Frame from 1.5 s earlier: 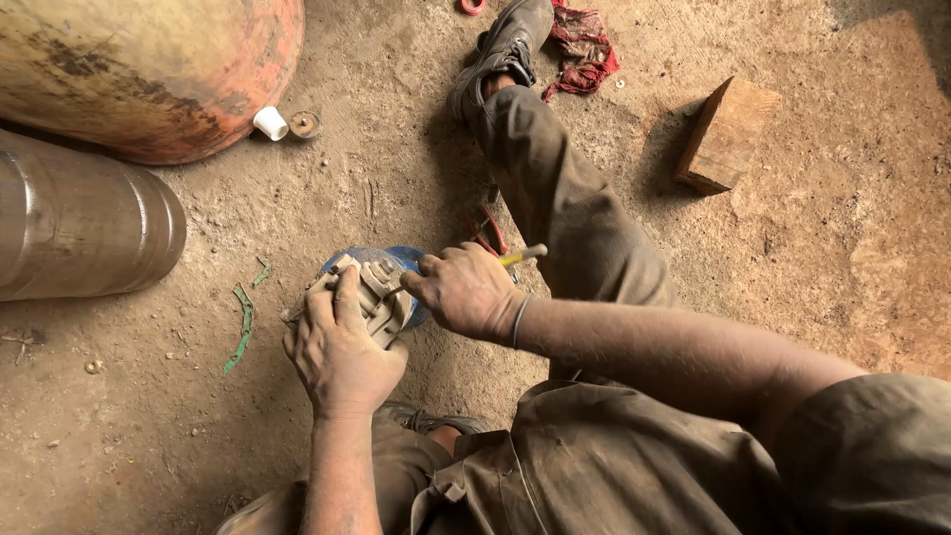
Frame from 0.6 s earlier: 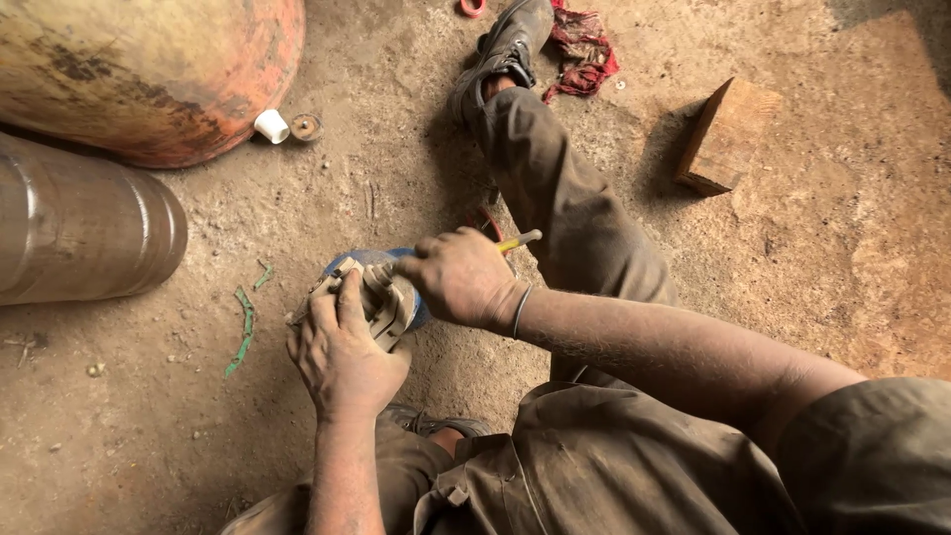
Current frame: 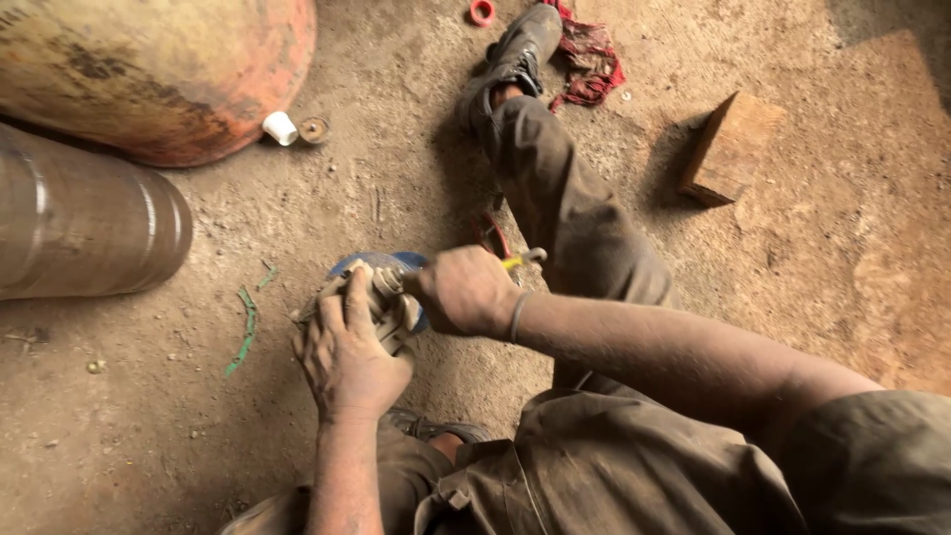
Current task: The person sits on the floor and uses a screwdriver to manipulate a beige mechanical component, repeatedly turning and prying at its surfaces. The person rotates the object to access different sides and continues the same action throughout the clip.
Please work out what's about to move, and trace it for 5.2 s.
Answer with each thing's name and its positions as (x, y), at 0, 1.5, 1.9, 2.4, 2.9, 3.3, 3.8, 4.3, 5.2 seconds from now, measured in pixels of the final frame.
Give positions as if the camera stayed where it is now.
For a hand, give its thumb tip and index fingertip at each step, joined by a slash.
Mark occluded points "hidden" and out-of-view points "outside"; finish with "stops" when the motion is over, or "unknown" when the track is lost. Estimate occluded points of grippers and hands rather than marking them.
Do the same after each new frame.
flat metal blade tool with yellow grip: (470, 272) (450, 239) (452, 248) (459, 258) (470, 272) (477, 293) (484, 268) (473, 286) (475, 287)
left hand: (399, 348)/(358, 266) (400, 332)/(339, 260) (406, 339)/(351, 258) (415, 333)/(353, 259) (422, 330)/(358, 263) (385, 319)/(357, 253) (428, 317)/(380, 258) (418, 314)/(338, 264) (400, 318)/(339, 256)
right hand: (427, 291)/(443, 297) (414, 271)/(414, 260) (403, 288)/(425, 290) (422, 296)/(443, 296) (430, 291)/(447, 291) (438, 313)/(459, 314) (448, 289)/(457, 277) (430, 303)/(428, 289) (414, 307)/(432, 302)

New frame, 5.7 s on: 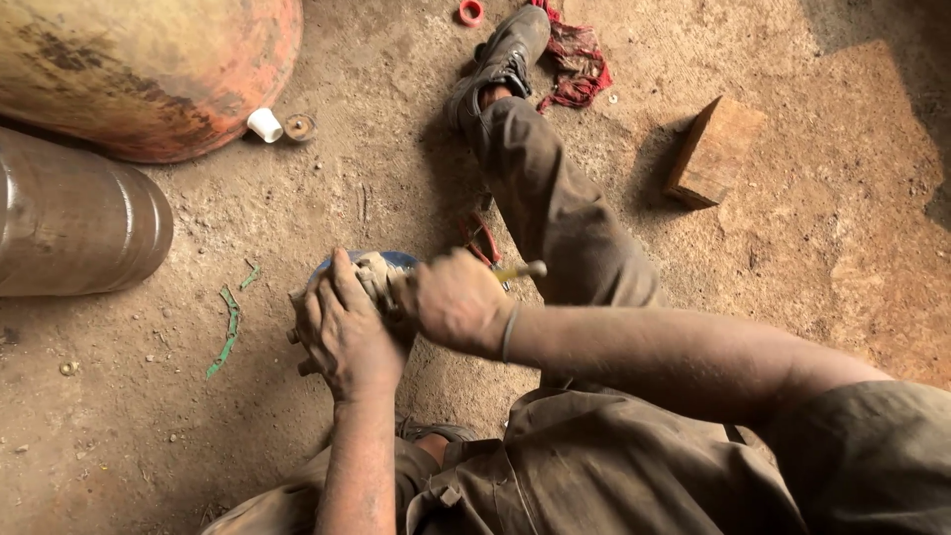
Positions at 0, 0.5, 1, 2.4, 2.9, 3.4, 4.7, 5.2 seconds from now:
beige mechanical valve component: (364, 299) (367, 296) (371, 296) (351, 315) stops
flat metal blade tool with yellow grip: (467, 282) (467, 292) (458, 252) (492, 332) (439, 283) (436, 292) (427, 294) (425, 260)
left hand: (396, 322)/(329, 251) (403, 323)/(329, 244) (418, 308)/(334, 246) (382, 331)/(322, 260) (345, 275)/(332, 251) (345, 271)/(340, 250) (305, 285)/(309, 278) (315, 283)/(322, 283)
right hand: (403, 298)/(431, 301) (409, 314)/(439, 311) (408, 262)/(401, 236) (456, 332)/(468, 343) (418, 289)/(411, 278) (419, 295)/(418, 294) (403, 298)/(413, 295) (380, 277)/(426, 295)

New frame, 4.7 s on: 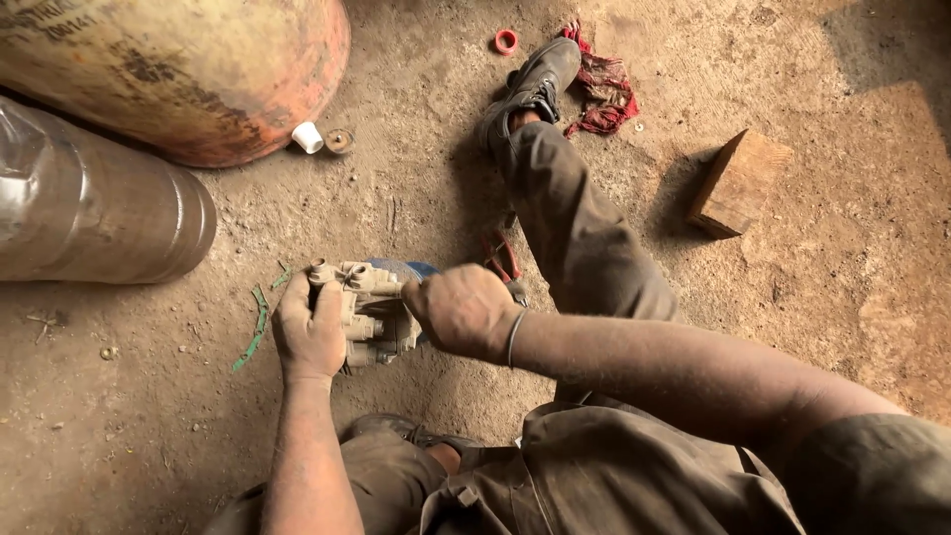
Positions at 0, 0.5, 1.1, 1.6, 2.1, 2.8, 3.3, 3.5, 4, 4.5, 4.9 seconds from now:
beige mechanical valve component: (367, 312) (368, 319) (374, 318) (378, 329) (372, 326) (377, 326) (369, 318) (373, 314) stops
flat metal blade tool with yellow grip: (443, 299) (443, 265) (477, 276) (468, 261) (469, 271) (478, 278) (488, 302) (475, 312) (464, 325) (468, 328) (447, 356)
left hand: (329, 283)/(333, 277) (338, 282)/(345, 283) (356, 287)/(356, 292) (364, 291)/(362, 284) (356, 292)/(358, 295) (368, 290)/(366, 292) (358, 282)/(356, 290) (355, 284)/(354, 284) (346, 279)/(348, 284) (348, 277)/(347, 283) (332, 276)/(333, 286)
right hand: (420, 301)/(429, 299) (400, 279)/(442, 299) (449, 291)/(473, 303) (434, 284)/(452, 286) (440, 281)/(453, 293) (466, 299)/(482, 300) (442, 293)/(486, 315) (432, 304)/(467, 322) (434, 316)/(473, 347) (446, 345)/(458, 333) (414, 353)/(410, 325)

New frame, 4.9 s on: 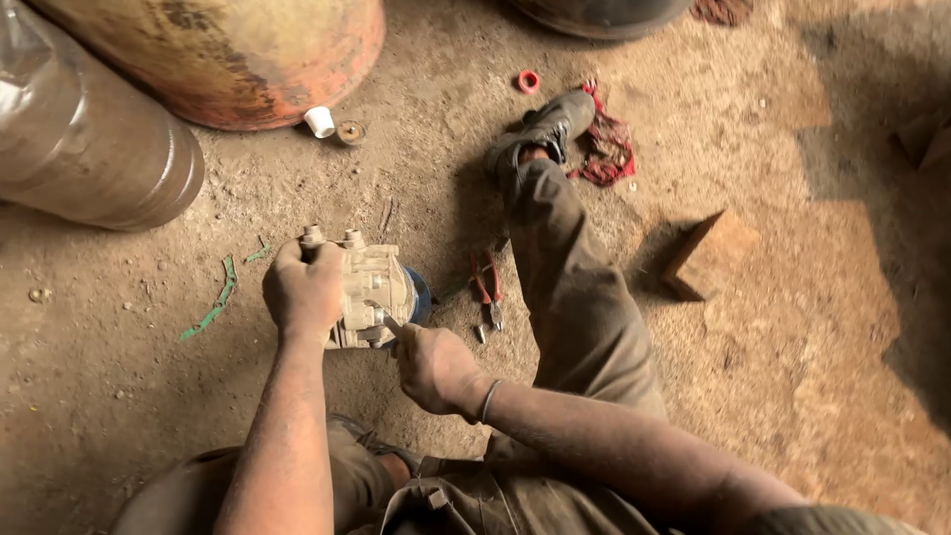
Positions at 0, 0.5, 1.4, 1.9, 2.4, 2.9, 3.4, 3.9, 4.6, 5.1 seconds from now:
beige mechanical valve component: (360, 293) (362, 282) (361, 287) (358, 288) (359, 291) (359, 290) (358, 287) (358, 288) (363, 294) (400, 294)
flat metal blade tool with yellow grip: (426, 355) (436, 336) (454, 317) (454, 320) (455, 307) (459, 311) (435, 317) (445, 297) (467, 292) (459, 298)
left hand: (330, 254)/(328, 264) (329, 247)/(327, 257) (328, 248)/(327, 263) (330, 248)/(330, 263) (332, 249)/(330, 259) (331, 247)/(332, 261) (331, 246)/(335, 260) (332, 247)/(333, 257) (342, 259)/(341, 253) (397, 272)/(371, 273)
right hand: (396, 346)/(394, 319) (408, 333)/(402, 321) (441, 314)/(435, 313) (430, 315)/(432, 320) (439, 308)/(432, 302) (438, 309)/(439, 314) (424, 315)/(403, 301) (428, 311)/(439, 318) (455, 296)/(453, 303) (429, 299)/(423, 265)

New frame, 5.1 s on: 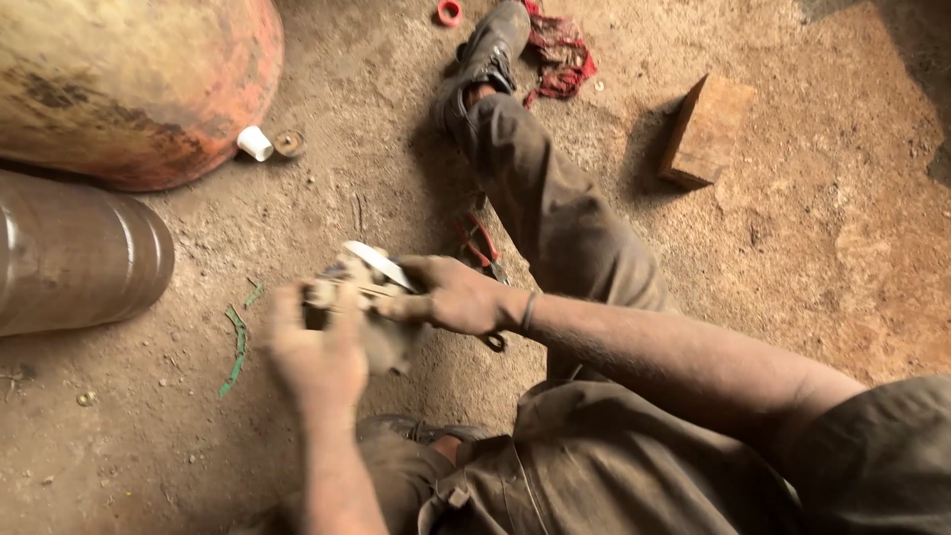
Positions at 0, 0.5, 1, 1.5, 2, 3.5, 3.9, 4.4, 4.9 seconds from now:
beige mechanical valve component: (364, 312) (365, 317) (334, 317) (343, 314) (337, 323) (327, 338) (325, 345) stops
flat metal blade tool with yellow grip: (426, 296) (428, 316) (437, 307) (447, 318) (439, 328) (442, 307) (445, 306) (438, 303) (448, 314)
left hand: (351, 292)/(329, 300) (353, 292)/(333, 287) (273, 297)/(278, 283) (285, 287)/(290, 277) (275, 307)/(285, 307) (273, 318)/(272, 314) (278, 312)/(278, 316) (289, 311)/(287, 314) (289, 309)/(281, 319)
right hand: (389, 312)/(384, 270) (365, 325)/(379, 298) (416, 314)/(416, 307) (417, 315)/(416, 313) (398, 323)/(399, 320) (424, 312)/(420, 311) (436, 309)/(420, 296) (400, 310)/(418, 312) (416, 324)/(420, 317)

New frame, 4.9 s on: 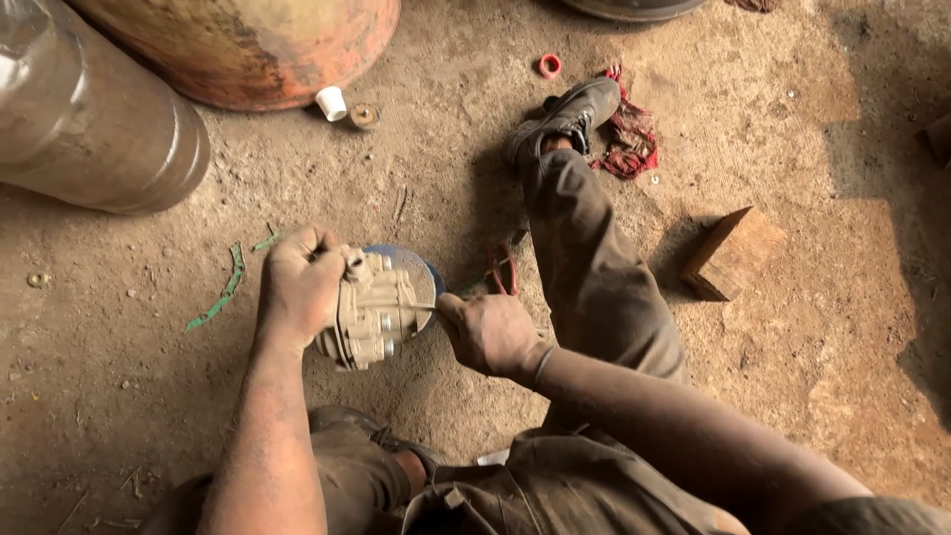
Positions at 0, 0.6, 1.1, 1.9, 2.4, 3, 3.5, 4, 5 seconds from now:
beige mechanical valve component: (364, 308) (368, 303) (373, 305) (398, 310) (405, 305) (402, 296) (404, 299) (411, 298) (411, 293)
flat metal blade tool with yellow grip: (478, 315) (469, 312) (456, 318) (470, 346) (474, 349) (462, 351) (469, 341) (487, 332) (488, 322)
left hand: (337, 258)/(331, 264) (331, 255)/(333, 262) (341, 262)/(348, 264) (377, 268)/(382, 269) (380, 267)/(385, 267) (375, 260)/(382, 257) (374, 262)/(382, 256) (389, 257)/(391, 256) (384, 254)/(388, 256)
right hand: (447, 314)/(448, 310) (434, 309)/(447, 316) (427, 306)/(438, 312) (440, 315)/(444, 324) (443, 306)/(440, 330) (434, 326)/(441, 337) (441, 316)/(449, 331) (460, 325)/(470, 328) (464, 320)/(467, 315)

